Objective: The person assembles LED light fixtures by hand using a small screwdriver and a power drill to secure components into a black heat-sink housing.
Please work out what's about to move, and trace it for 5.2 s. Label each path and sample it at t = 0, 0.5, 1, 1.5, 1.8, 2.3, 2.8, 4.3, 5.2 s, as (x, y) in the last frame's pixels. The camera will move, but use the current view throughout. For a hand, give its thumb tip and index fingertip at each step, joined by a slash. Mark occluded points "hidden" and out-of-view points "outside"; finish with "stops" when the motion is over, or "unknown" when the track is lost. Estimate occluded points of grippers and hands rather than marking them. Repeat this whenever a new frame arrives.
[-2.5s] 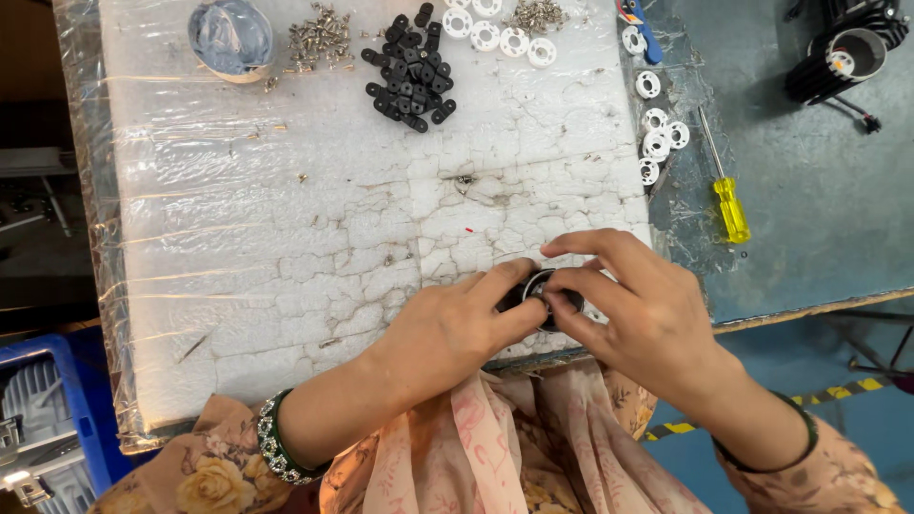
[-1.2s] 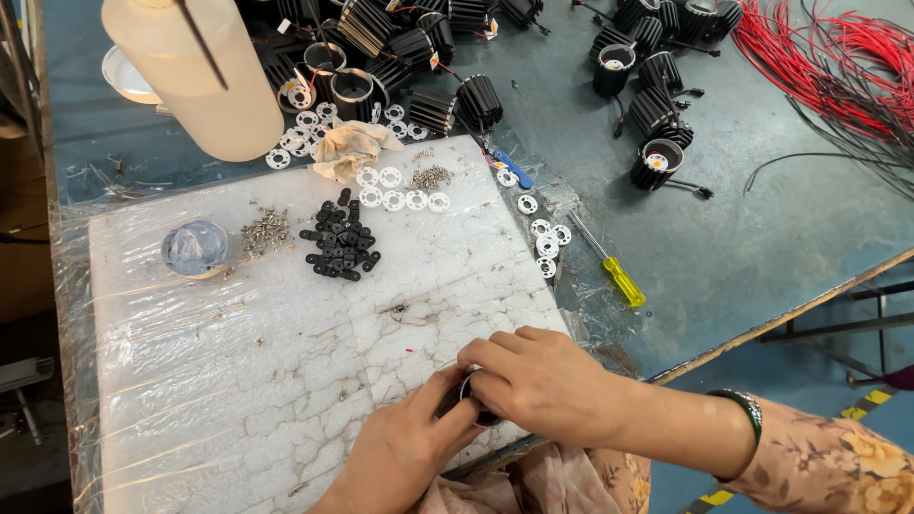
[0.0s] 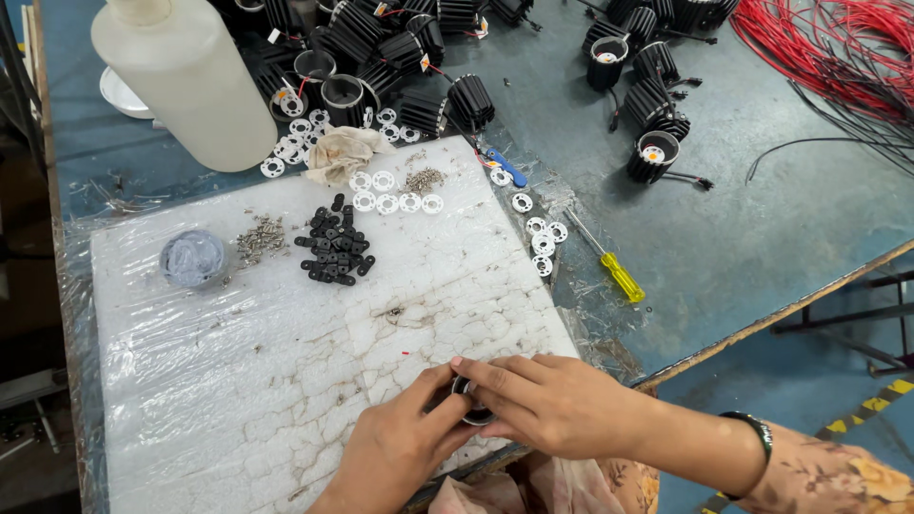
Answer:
black finned LED heat-sink housing with cable: (473, 400) (478, 400) (478, 411) (478, 405) (478, 401) (479, 396) (477, 397) (478, 397) (482, 381)
green power drill: (170, 47) (170, 47) (170, 47) (170, 47) (170, 47) (170, 47) hidden hidden (612, 298)

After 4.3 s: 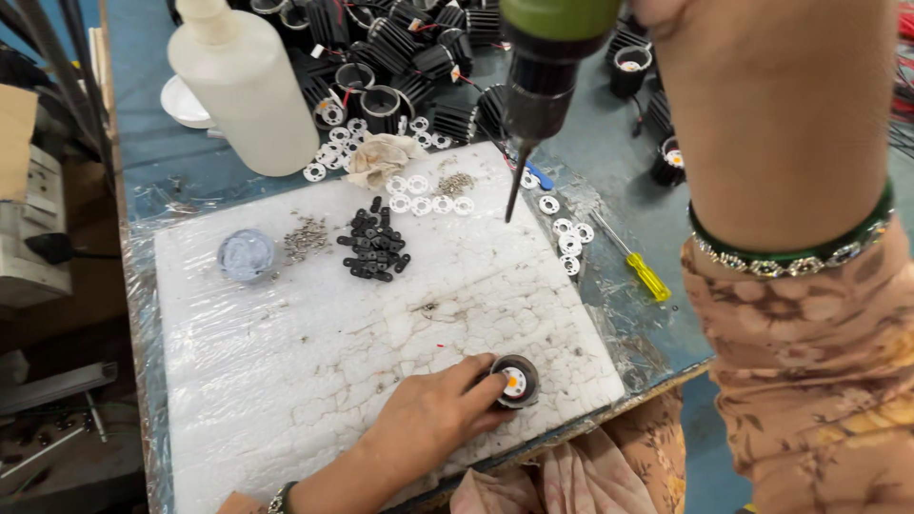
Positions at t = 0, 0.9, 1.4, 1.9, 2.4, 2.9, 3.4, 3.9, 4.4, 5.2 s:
black finned LED heat-sink housing with cable: (511, 383) (515, 367) (519, 365) (516, 365) (517, 362) (516, 363) (513, 364) stops
green power drill: hidden (623, 284) (617, 306) (586, 311) (550, 307) (553, 301) (569, 269) (585, 251) (595, 285) (578, 364)
left hand: (504, 421)/(501, 381) (509, 407)/(501, 373) (509, 403)/(505, 369) (509, 404)/(503, 371) (487, 391)/(509, 367) (485, 393)/(509, 371) (495, 399)/(507, 371) (509, 400)/(491, 331) (509, 403)/(504, 339) (516, 410)/(508, 340)

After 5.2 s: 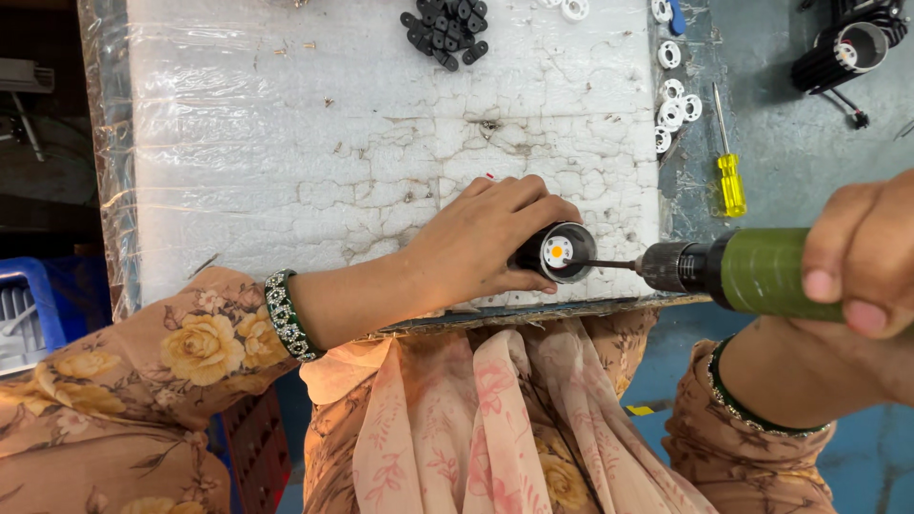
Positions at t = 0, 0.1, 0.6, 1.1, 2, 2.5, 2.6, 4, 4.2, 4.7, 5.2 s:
black finned LED heat-sink housing with cable: (560, 253) (560, 253) (561, 251) (557, 250) (549, 267) (550, 252) (559, 252) (500, 200) (515, 221) (525, 238) (537, 234)
green power drill: (785, 271) (782, 270) (776, 274) (763, 300) (841, 325) outside outside hidden hidden hidden outside
left hand: (545, 295)/(572, 219) (545, 295)/(571, 218) (546, 288)/(571, 219) (544, 283)/(556, 223) (538, 293)/(554, 241) (547, 303)/(564, 223) (551, 300)/(573, 217) (514, 237)/(514, 165) (527, 270)/(542, 179) (550, 285)/(566, 228) (541, 281)/(551, 256)
right hand: outside/(883, 328) outside/(886, 322) (849, 294)/(867, 309) (826, 364)/(842, 366) outside/(888, 259) unknown

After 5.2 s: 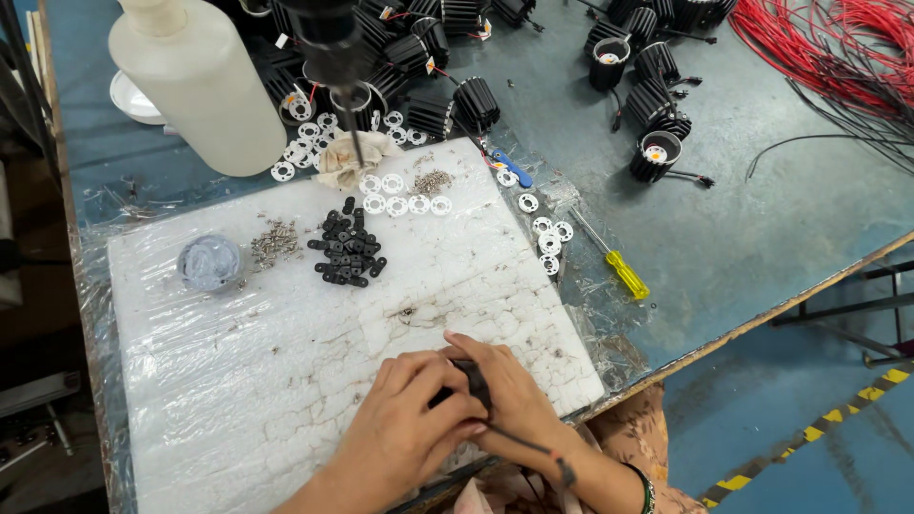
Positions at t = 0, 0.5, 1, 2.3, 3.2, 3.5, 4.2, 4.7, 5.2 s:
black finned LED heat-sink housing with cable: (464, 388) (463, 398) (456, 392) (450, 402) (456, 391) (458, 398) (448, 404) (447, 396) (449, 396)
left hand: (476, 433)/(474, 409) (450, 412)/(444, 399) (457, 405)/(454, 372) (470, 405)/(460, 387) (455, 377)/(444, 370) (460, 382)/(444, 376) (455, 373)/(445, 369) (447, 353)/(444, 341) (351, 278)/(343, 265)
right hand: (455, 421)/(452, 337) (449, 422)/(450, 361) (451, 422)/(457, 364) (449, 435)/(474, 388) (448, 423)/(483, 363) (451, 421)/(479, 376) (459, 421)/(456, 386) (449, 433)/(448, 382) (449, 430)/(457, 380)

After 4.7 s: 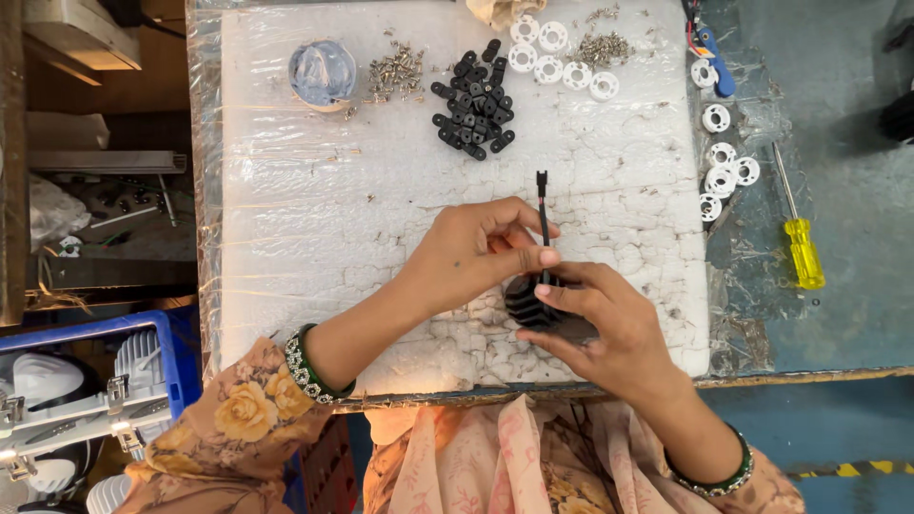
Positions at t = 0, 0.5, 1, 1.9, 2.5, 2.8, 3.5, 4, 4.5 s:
black finned LED heat-sink housing with cable: (534, 300) (536, 301) (535, 304) (536, 302) (538, 304) (528, 303) (541, 250) stops
small black plastic cable clip: hidden hidden hidden hidden hidden hidden (488, 195) (484, 190) (527, 191)
left hand: (549, 255)/(547, 240) (466, 136)/(463, 116) (433, 128)/(474, 105) (457, 138)/(470, 128) (465, 134)/(461, 127) (475, 198)/(469, 169) (480, 204)/(464, 194) (481, 207)/(469, 182) (521, 207)/(520, 185)
right hand: (523, 336)/(542, 287) (523, 333)/(552, 288) (525, 336)/(553, 292) (526, 337)/(554, 291) (526, 338)/(554, 291) (516, 336)/(544, 289) (527, 286)/(552, 234) (526, 282)/(558, 228) (533, 286)/(555, 227)

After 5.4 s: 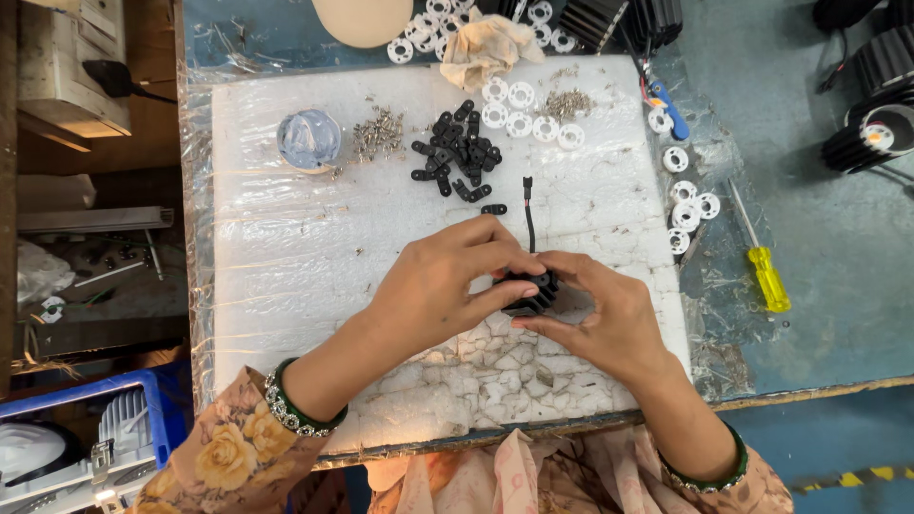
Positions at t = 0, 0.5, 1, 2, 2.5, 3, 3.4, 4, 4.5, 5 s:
right hand: (519, 321)/(540, 257) (520, 322)/(540, 258) (520, 324)/(546, 254) (519, 322)/(539, 250) (515, 330)/(543, 257) (521, 323)/(553, 266) (522, 323)/(557, 266) (518, 325)/(555, 287) (519, 323)/(550, 284) (518, 327)/(547, 285)

